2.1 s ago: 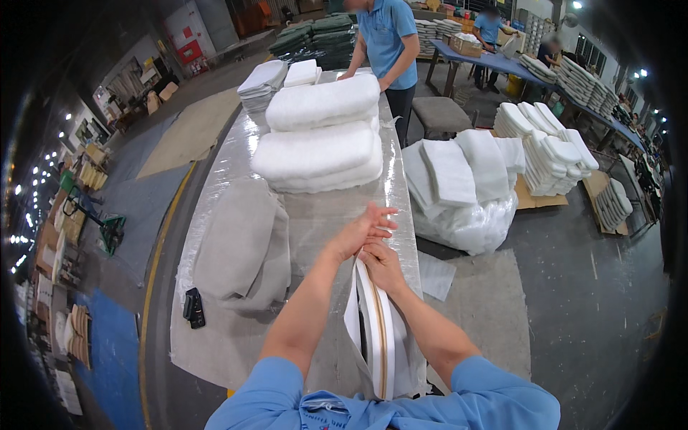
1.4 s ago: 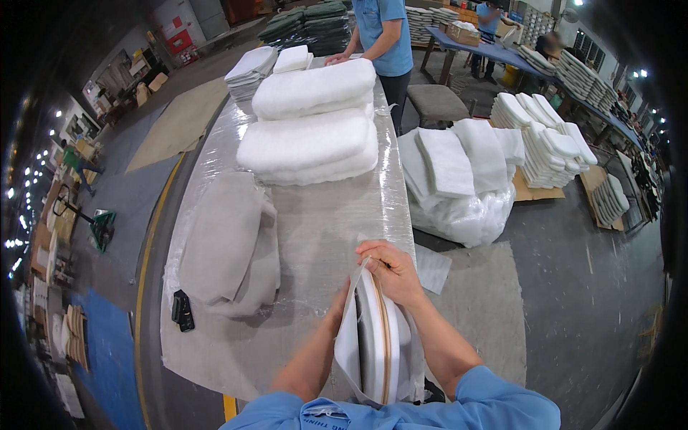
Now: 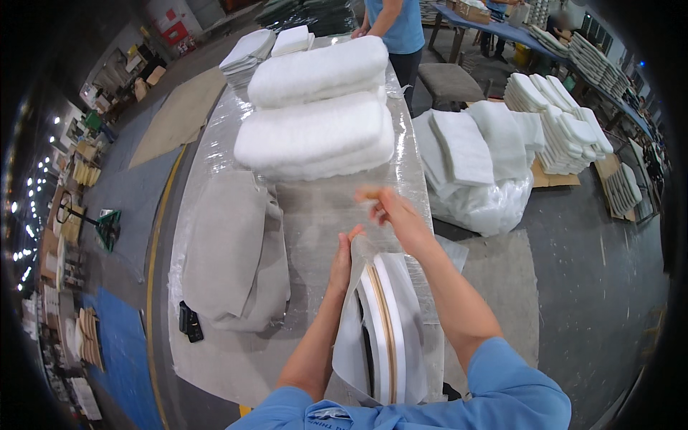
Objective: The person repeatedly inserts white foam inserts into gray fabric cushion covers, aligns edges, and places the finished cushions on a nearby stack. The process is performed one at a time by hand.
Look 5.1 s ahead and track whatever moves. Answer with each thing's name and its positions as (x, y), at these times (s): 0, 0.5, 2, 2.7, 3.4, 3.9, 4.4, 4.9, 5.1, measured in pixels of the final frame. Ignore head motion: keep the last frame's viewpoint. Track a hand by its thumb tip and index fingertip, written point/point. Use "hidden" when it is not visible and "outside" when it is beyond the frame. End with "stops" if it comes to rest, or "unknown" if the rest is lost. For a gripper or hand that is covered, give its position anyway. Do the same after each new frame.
gray fabric-covered cushion with white foam insert: (380, 322) (379, 324) (393, 324) (389, 327) (393, 328) (398, 340) (380, 338) (358, 356) (370, 366)
left hand: (337, 231)/(362, 227) (349, 212)/(351, 200) (327, 206)/(343, 190) (358, 223)/(361, 211) (356, 179)/(386, 184) (448, 210)/(458, 234) (358, 224)/(372, 227) (238, 312)/(254, 302) (249, 368)/(264, 357)
right hand: (384, 191)/(359, 195) (369, 203)/(353, 186) (400, 249)/(390, 253) (374, 208)/(361, 200) (380, 253)/(371, 251) (384, 272)/(378, 267) (393, 283)/(387, 262) (456, 359)/(440, 344) (459, 333)/(444, 328)

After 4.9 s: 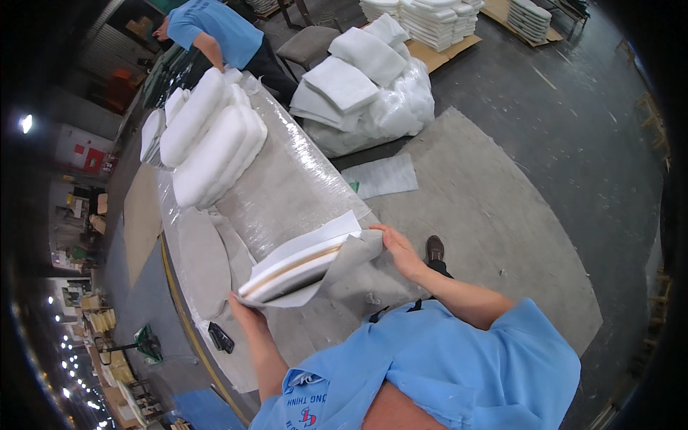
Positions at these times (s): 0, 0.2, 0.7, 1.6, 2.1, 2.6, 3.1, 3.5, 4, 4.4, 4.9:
gray fabric-covered cushion with white foam insert: (312, 271) (323, 274) (355, 269) (359, 251) (373, 243) (365, 240) (330, 230) (303, 275) (286, 305) (302, 297) (306, 317)
left hand: (224, 289)/(235, 279) (248, 324)/(259, 313) (344, 337)/(332, 320) (350, 194)/(334, 168) (360, 157)/(359, 155) (344, 165)/(346, 167) (293, 180)/(297, 143) (305, 308)/(258, 239) (301, 330)/(226, 274) (296, 359)/(245, 312) (288, 392)/(253, 375)
right hand: (385, 229)/(369, 227) (372, 207)/(363, 213) (368, 175)/(370, 187) (360, 181)/(362, 167) (366, 159)/(369, 171) (360, 155)/(360, 168) (329, 132)/(324, 124) (260, 195)/(263, 198) (260, 271)/(260, 266) (319, 223)/(317, 228) (327, 220)/(328, 231)

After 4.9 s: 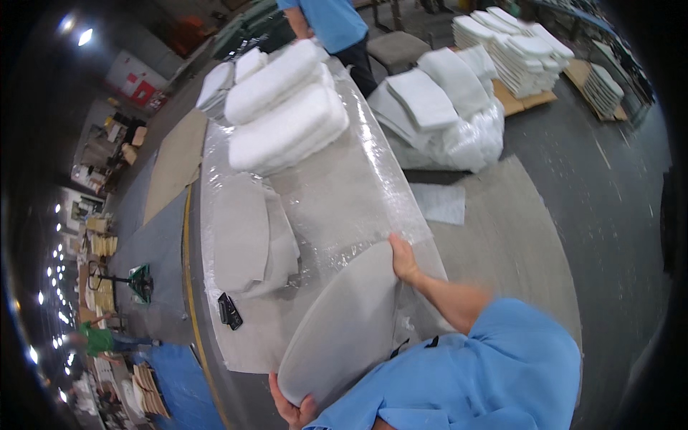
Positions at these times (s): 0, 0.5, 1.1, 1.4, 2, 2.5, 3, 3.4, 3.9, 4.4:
gray fabric-covered cushion with white foam insert: (344, 325) (385, 310) (403, 284) (402, 281) (396, 270) (389, 264) (414, 249) (385, 282) (406, 318) (409, 314)
left hand: (306, 397)/(270, 370) (361, 371)/(365, 364) (392, 317)/(395, 314) (355, 240)/(331, 230) (333, 210)/(332, 209) (317, 219)/(328, 213) (399, 290)/(385, 275) (329, 328)/(329, 323) (355, 370)/(362, 363) (361, 329)/(354, 333)
right hand: (389, 233)/(384, 243) (365, 235)/(360, 243) (360, 228)/(333, 204) (360, 228)/(329, 206) (340, 210)/(336, 212) (348, 199)/(341, 206) (369, 182)/(362, 184) (416, 193)/(413, 200) (443, 258)/(440, 263) (410, 260)/(418, 250)

